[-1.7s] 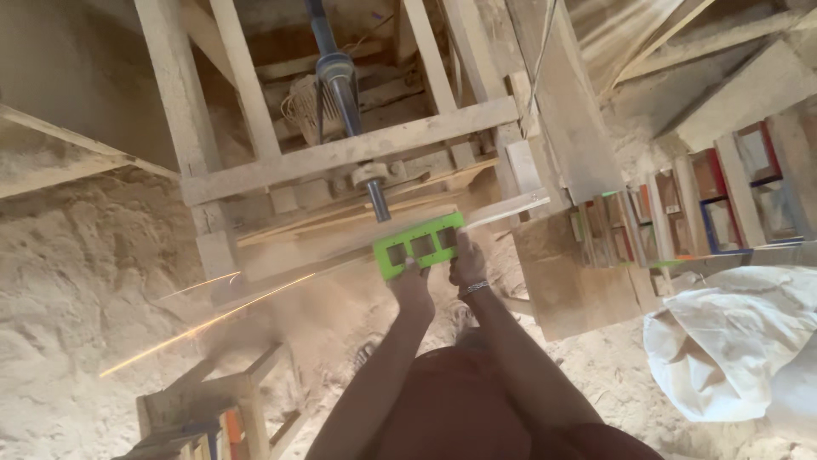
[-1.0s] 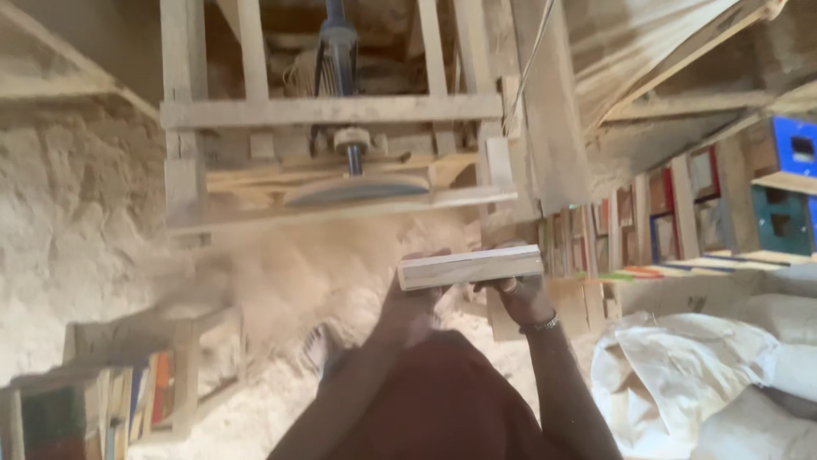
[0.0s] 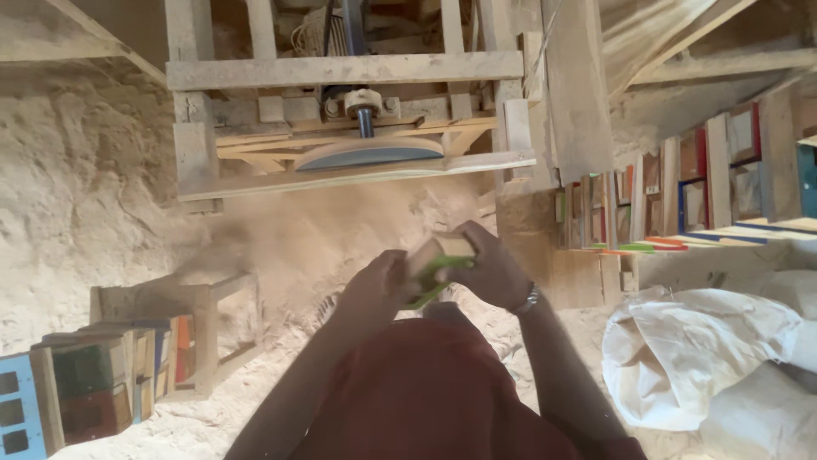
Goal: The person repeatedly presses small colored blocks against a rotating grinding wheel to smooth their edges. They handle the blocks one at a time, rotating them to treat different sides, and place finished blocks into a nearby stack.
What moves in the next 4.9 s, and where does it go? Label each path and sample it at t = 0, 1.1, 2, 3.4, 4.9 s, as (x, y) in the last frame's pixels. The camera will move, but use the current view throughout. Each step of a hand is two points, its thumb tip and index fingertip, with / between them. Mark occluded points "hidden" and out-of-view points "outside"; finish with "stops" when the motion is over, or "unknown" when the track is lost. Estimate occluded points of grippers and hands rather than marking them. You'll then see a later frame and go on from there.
lime green wooden block with three holes: (437, 266) (362, 210) (423, 193) (390, 234) (393, 164)
left hand: (410, 281)/(402, 254) (345, 202)/(353, 213) (410, 184)/(413, 194) (397, 252)/(393, 243) (382, 168)/(388, 171)
right hand: (442, 274)/(453, 238) (365, 200)/(375, 212) (427, 202)/(437, 187) (401, 251)/(418, 237) (436, 163)/(425, 168)

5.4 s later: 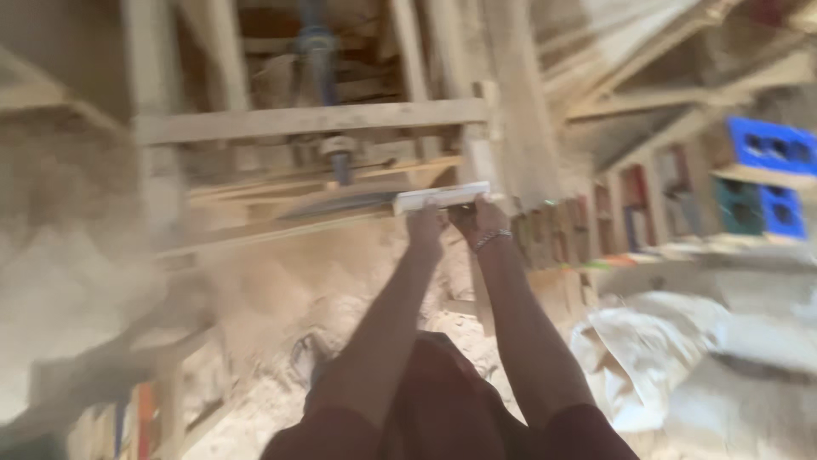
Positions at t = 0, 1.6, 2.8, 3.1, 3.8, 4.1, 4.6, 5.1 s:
light blue wooden block with three holes: outside outside (341, 317) (403, 303) (295, 227) (345, 217) (411, 208) (381, 268)
left hand: (434, 205)/(433, 200) (261, 373)/(261, 381) (343, 314)/(360, 319) (374, 318)/(379, 315) (294, 235)/(298, 234) (338, 233)/(334, 229) (399, 213)/(395, 209) (361, 280)/(366, 273)

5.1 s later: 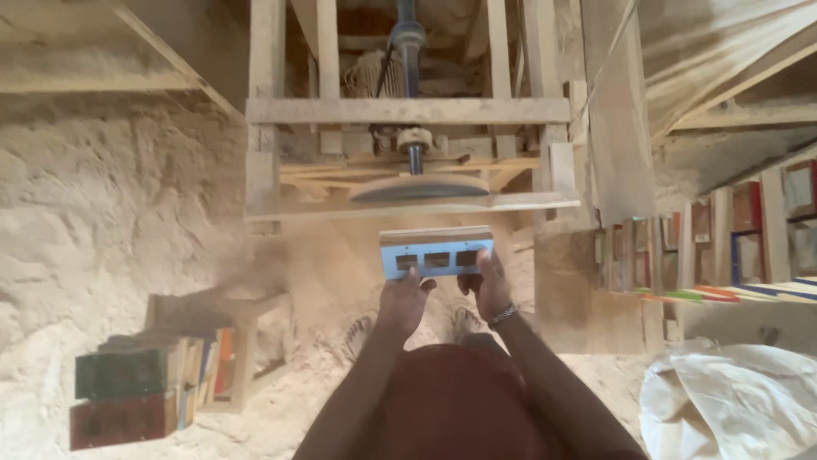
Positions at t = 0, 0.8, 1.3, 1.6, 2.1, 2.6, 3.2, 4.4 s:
light blue wooden block with three holes: (437, 254) (431, 211) (502, 237) (461, 296) (402, 237) (423, 230) (476, 227) (371, 214)
left hand: (412, 267)/(418, 262) (422, 225)/(418, 219) (472, 260)/(473, 263) (445, 296)/(442, 274) (390, 230)/(399, 238) (414, 227)/(419, 237) (466, 224)/(466, 229) (358, 222)/(356, 212)
right hand: (486, 247)/(470, 253) (472, 207)/(460, 230) (532, 234)/(530, 234) (467, 286)/(483, 271) (415, 225)/(405, 248) (437, 221)/(431, 246) (491, 219)/(480, 239) (415, 211)/(403, 234)

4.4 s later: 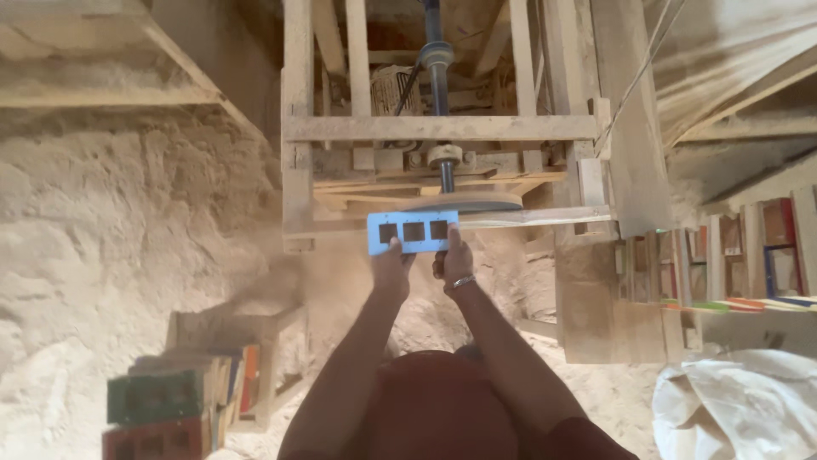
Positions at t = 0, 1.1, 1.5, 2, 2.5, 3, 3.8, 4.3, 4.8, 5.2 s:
light blue wooden block with three holes: (412, 231) (526, 222) (541, 312) (454, 258) (461, 257) (519, 242) (484, 287) (450, 229) (447, 212) (495, 208)
left hand: (397, 240)/(394, 229) (513, 235)/(506, 225) (515, 319)/(496, 294) (439, 250)/(448, 258) (449, 241)/(452, 251) (507, 232)/(506, 241) (485, 289)/(489, 288) (431, 238)/(438, 231) (433, 217)/(437, 219) (486, 211)/(486, 211)
right hand: (455, 225)/(444, 248) (575, 216)/(556, 234) (556, 306)/(573, 291) (467, 244)/(453, 264) (475, 235)/(468, 261) (535, 225)/(521, 249) (515, 300)/(520, 272) (490, 226)/(471, 225) (480, 208)/(472, 215) (531, 203)/(521, 209)

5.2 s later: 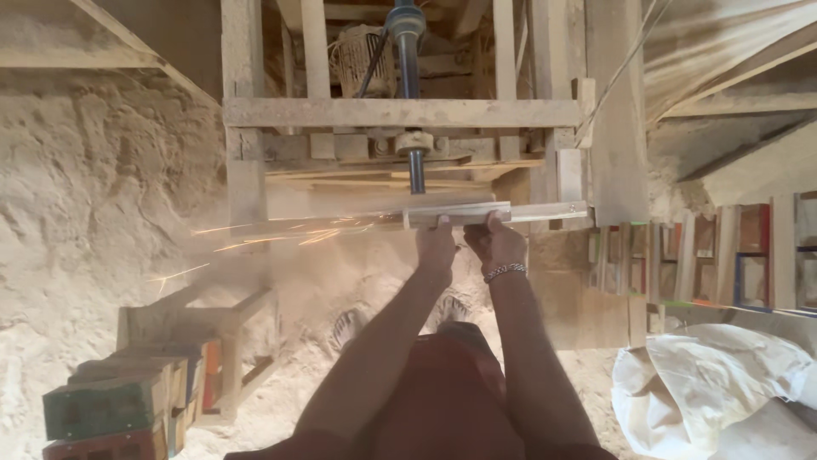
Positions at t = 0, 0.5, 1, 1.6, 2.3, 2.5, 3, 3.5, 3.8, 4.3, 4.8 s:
light blue wooden block with three holes: (457, 213) (539, 223) (741, 367) outside outside hidden hidden hidden hidden hidden hidden
dark green wooden block with holes: (97, 409) (97, 409) (97, 409) (97, 409) (97, 409) (97, 409) (97, 409) (119, 374) (324, 341) (454, 323) (375, 230)
left hand: (447, 216)/(448, 215) (519, 233)/(526, 231) (644, 327)/(646, 302) (404, 312)/(398, 304) (441, 330)/(431, 321) (421, 335)/(415, 338) (192, 363)/(160, 372) (179, 355)/(167, 357) (361, 331)/(340, 323) (421, 332)/(417, 314) (360, 235)/(358, 230)
right hand: (495, 212)/(484, 216) (580, 235)/(562, 229) outside/(808, 383) outside outside (773, 237)/(803, 197) (477, 324)/(478, 308) (467, 317)/(470, 302) (407, 323)/(404, 307) (488, 335)/(478, 316) (420, 224)/(402, 245)

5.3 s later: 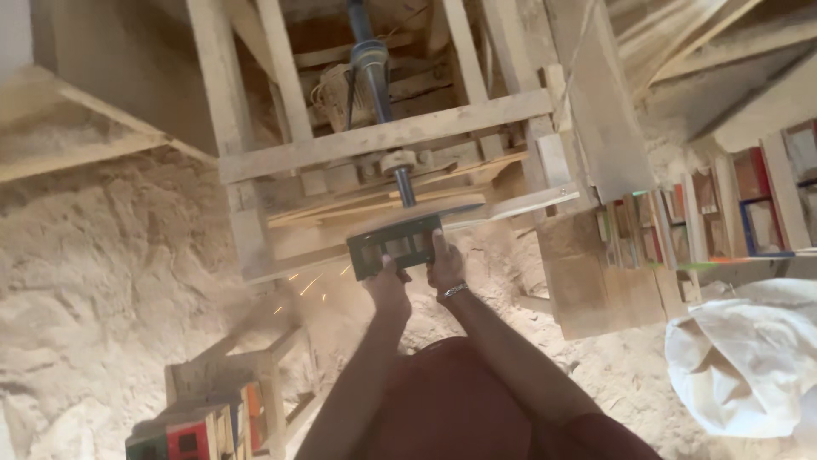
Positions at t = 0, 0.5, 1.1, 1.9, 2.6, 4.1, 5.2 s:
dark green wooden block with holes: (396, 245) (492, 229) (500, 322) (421, 272) (499, 251) (395, 254) (506, 316)
left hand: (390, 257)/(382, 253) (483, 237)/(475, 237) (487, 315)/(484, 292) (408, 261)/(413, 271) (484, 239)/(482, 246) (383, 267)/(373, 258) (488, 315)/(473, 292)
right hand: (442, 229)/(433, 255) (535, 214)/(524, 240) (507, 304)/(522, 296) (433, 254)/(433, 274) (509, 231)/(498, 250) (441, 238)/(427, 267) (517, 297)/(529, 290)

